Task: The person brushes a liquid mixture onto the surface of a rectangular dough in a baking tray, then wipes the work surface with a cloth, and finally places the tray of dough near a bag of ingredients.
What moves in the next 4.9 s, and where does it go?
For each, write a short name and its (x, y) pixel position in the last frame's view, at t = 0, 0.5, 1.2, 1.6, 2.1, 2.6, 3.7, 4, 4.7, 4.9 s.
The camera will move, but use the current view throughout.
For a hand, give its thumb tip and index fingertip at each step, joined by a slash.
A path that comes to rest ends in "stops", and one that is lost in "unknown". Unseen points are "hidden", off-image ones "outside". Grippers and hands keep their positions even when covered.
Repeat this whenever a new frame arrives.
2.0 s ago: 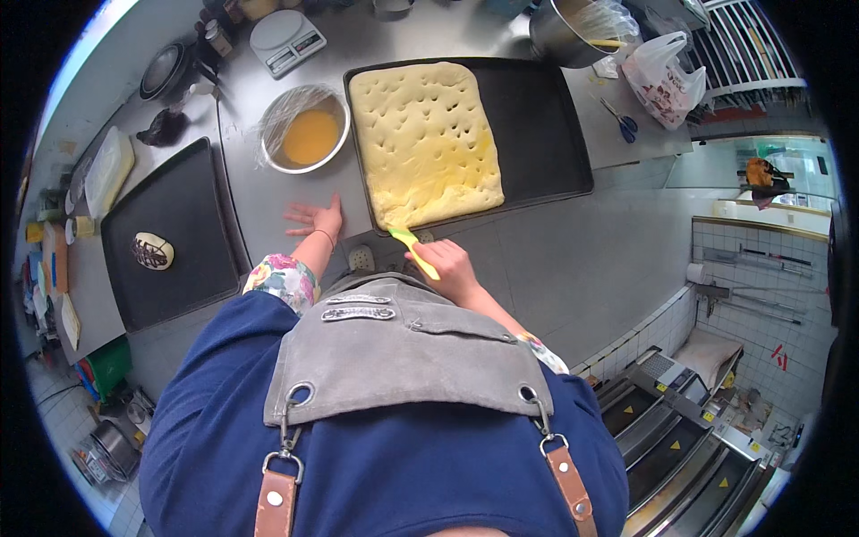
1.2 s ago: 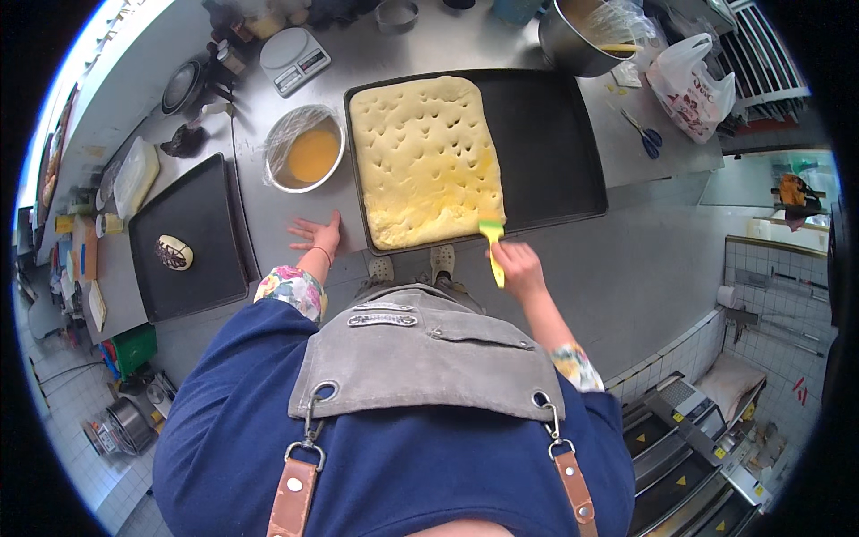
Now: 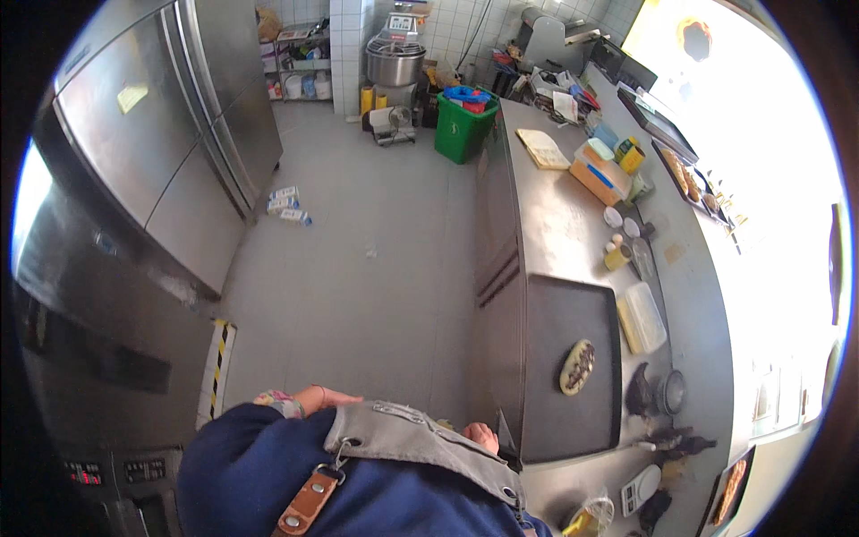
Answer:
egg / eggshell: hidden hidden hidden hidden (428, 105) (421, 106) (440, 116) (425, 174) (428, 311) (464, 289)
stainless steel fridge door: (494, 208) (494, 208) (494, 208) (494, 208) (494, 208) (494, 208) (494, 208) (494, 208) (465, 218) (430, 199)
left hand: (356, 402)/(350, 401) (309, 280)/(306, 283) (390, 103)/(385, 108) (420, 87)/(419, 89) (430, 106)/(429, 107) (428, 107)/(425, 107) (446, 115)/(436, 120) (447, 173)/(452, 184) (438, 227)/(438, 230) (379, 170)/(373, 175)
right hand: (469, 431)/(473, 433) (472, 259)/(468, 249) (481, 167)/(482, 166) (477, 115)/(478, 114) (456, 138)/(453, 141) (437, 122)/(436, 125) (439, 110)/(446, 123) (428, 167)/(427, 180) (418, 317)/(433, 309) (456, 292)/(466, 289)

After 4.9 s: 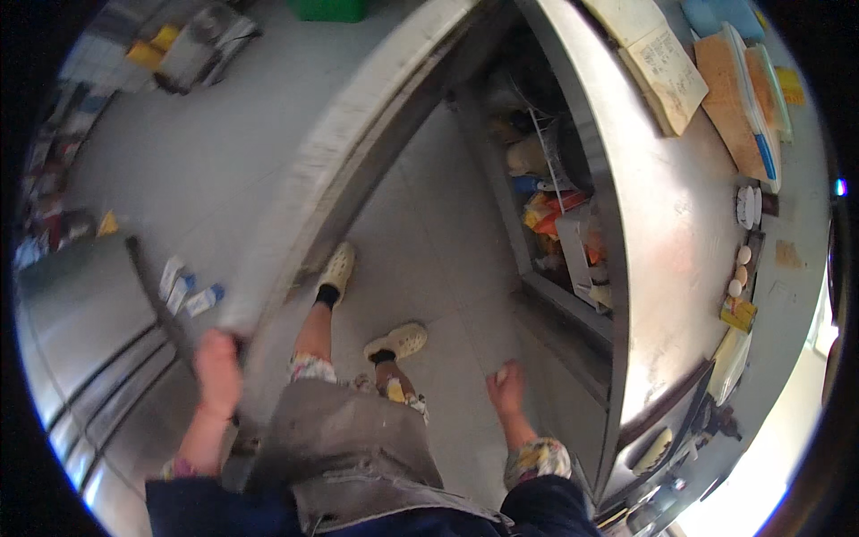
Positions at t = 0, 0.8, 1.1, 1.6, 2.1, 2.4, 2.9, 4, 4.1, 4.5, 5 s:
egg / eggshell: (503, 375) (551, 200) (510, 209) (433, 420) (603, 406) (598, 412) (616, 410) (640, 423) (641, 420) (668, 420) (685, 405)
steel bowl of egg whites: hidden (580, 168) (553, 174) (474, 351) (658, 368) (660, 375) (677, 357) (651, 338) (643, 336) (651, 345) (685, 369)
stainless steel fridge door: (342, 168) (305, 133) (305, 126) (323, 159) (481, 176) hidden hidden hidden hidden hidden hidden
clear plastic wrap: hidden (580, 168) (553, 174) (476, 347) (660, 365) (662, 372) (679, 353) (700, 358) stops
left hand: (227, 339)/(229, 349) (117, 241)/(123, 251) (119, 234)/(122, 252) (259, 342)/(256, 342) (553, 386)/(553, 362) (662, 350)/(661, 310) (659, 343)/(652, 344) (691, 322)/(699, 306) (679, 317)/(682, 296) (680, 334)/(677, 309) (695, 416)/(706, 408)
right hand: (491, 377)/(504, 363) (572, 189)/(554, 179) (533, 202)/(522, 192) (455, 395)/(434, 395) (631, 393)/(615, 387) (633, 401)/(606, 389) (641, 396)/(626, 389) (660, 414)/(647, 406) (650, 417)/(645, 409) (664, 411)/(679, 416) (695, 410)/(681, 399)

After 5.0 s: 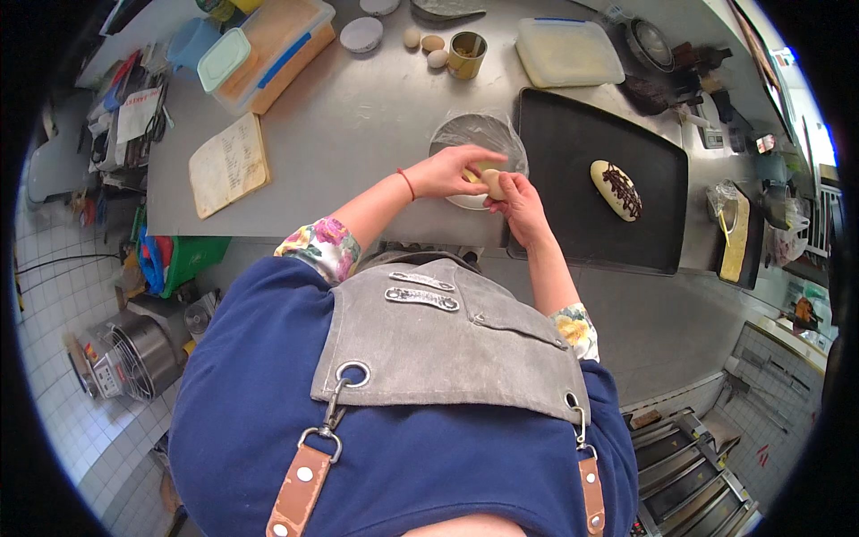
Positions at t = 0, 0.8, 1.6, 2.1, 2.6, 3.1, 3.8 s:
egg / eggshell: (493, 183) (484, 174) (478, 172) (480, 175) (485, 176) (500, 172) (503, 171)
left hand: (487, 189)/(506, 162) (482, 181)/(488, 168) (477, 177)/(483, 169) (476, 169)/(480, 168) (475, 167)/(482, 161) (461, 171)/(464, 148) (461, 173)/(466, 151)
right hand: (506, 172)/(496, 178) (483, 184)/(490, 164) (479, 178)/(484, 162) (490, 182)/(488, 163) (493, 188)/(489, 166) (503, 184)/(502, 161) (508, 182)/(508, 159)

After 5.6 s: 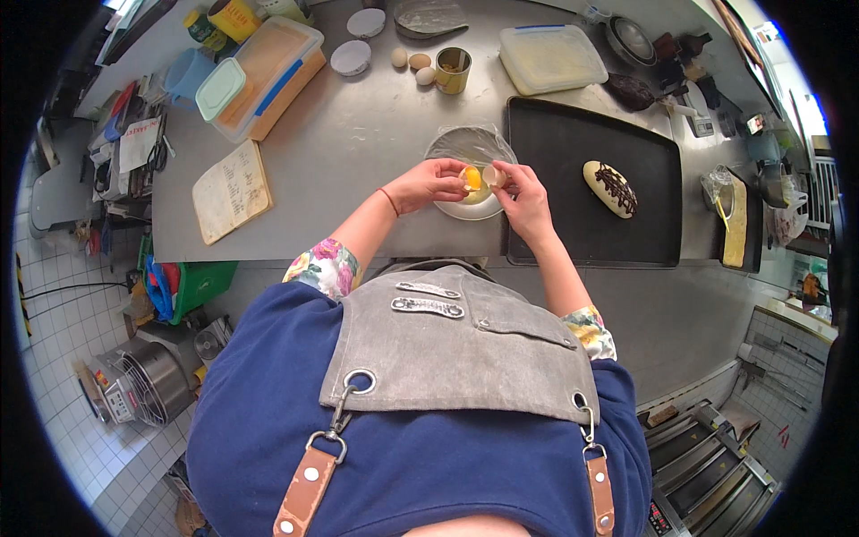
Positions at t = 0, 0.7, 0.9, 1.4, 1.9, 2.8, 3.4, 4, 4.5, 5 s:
egg / eggshell: (482, 177) (489, 182) (492, 182) (499, 187) (509, 184) (706, 271) (758, 273) (756, 241) (759, 247) (761, 248)
left hand: (467, 183)/(474, 171) (476, 178)/(477, 173) (480, 176)/(479, 173) (480, 178)/(479, 175) (464, 180)/(466, 166) (663, 237)/(663, 223) (742, 261)/(740, 257) (734, 238)/(732, 227) (733, 238)/(732, 226) (734, 240)/(736, 236)
right hand: (499, 188)/(497, 163) (493, 191)/(497, 167) (489, 191)/(494, 167) (492, 193)/(494, 170) (510, 189)/(511, 165) (678, 250)/(679, 223) (746, 271)/(747, 261) (744, 242)/(748, 234) stops

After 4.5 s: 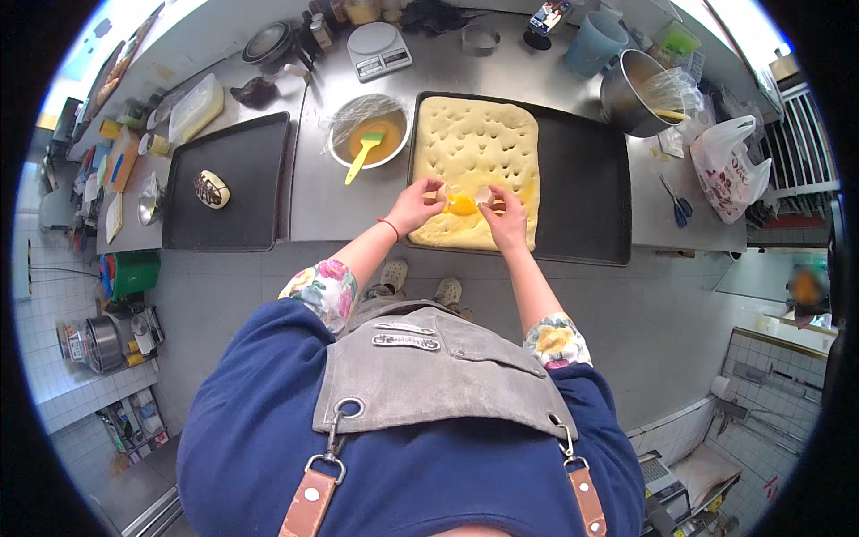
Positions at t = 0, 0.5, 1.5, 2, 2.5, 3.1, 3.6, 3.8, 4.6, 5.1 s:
yellow-green pastry brush: (362, 154) (362, 154) (362, 154) (362, 154) (362, 154) (400, 109) (407, 130) (429, 180) (490, 184) (447, 188)
egg / eggshell: (442, 195) (447, 192) (231, 269) (168, 237) (164, 234) (156, 229) stops
left hand: (444, 200)/(443, 182) (441, 204)/(450, 196) (228, 274)/(231, 259) (167, 235)/(169, 235) (162, 234)/(158, 240) (341, 166)/(345, 166) (359, 156)/(360, 158) (355, 154)/(357, 155) (347, 199)/(353, 201) (354, 223)/(359, 223)
right hand: (486, 204)/(493, 185) (488, 205)/(489, 187) (353, 243)/(350, 229) (309, 271)/(313, 256) (385, 199)/(395, 168) (415, 97)/(419, 104) (427, 137)/(416, 132) (456, 191)/(439, 181) (493, 187)/(496, 185) (454, 202)/(449, 194)

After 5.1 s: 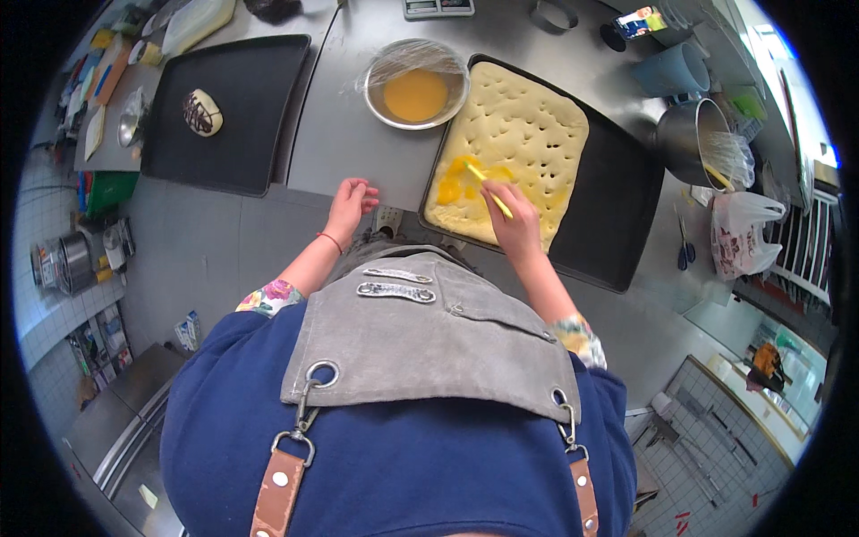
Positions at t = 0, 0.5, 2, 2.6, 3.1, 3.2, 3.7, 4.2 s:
yellow-green pastry brush: (489, 189) (495, 217) (565, 259) (580, 234) (595, 222) (572, 223) (557, 254) (560, 218)
left hand: (363, 184)/(368, 184) (368, 195)/(373, 193) (383, 180)/(387, 177) (393, 177)/(397, 175) (390, 177)/(394, 175) (393, 175)/(397, 173) stops
right hand: (489, 202)/(486, 193) (504, 219)/(504, 213) (566, 254)/(566, 252) (585, 237)/(583, 233) (599, 230)/(600, 225) (572, 239)/(573, 232) (556, 269)/(556, 258) (556, 228)/(561, 219)

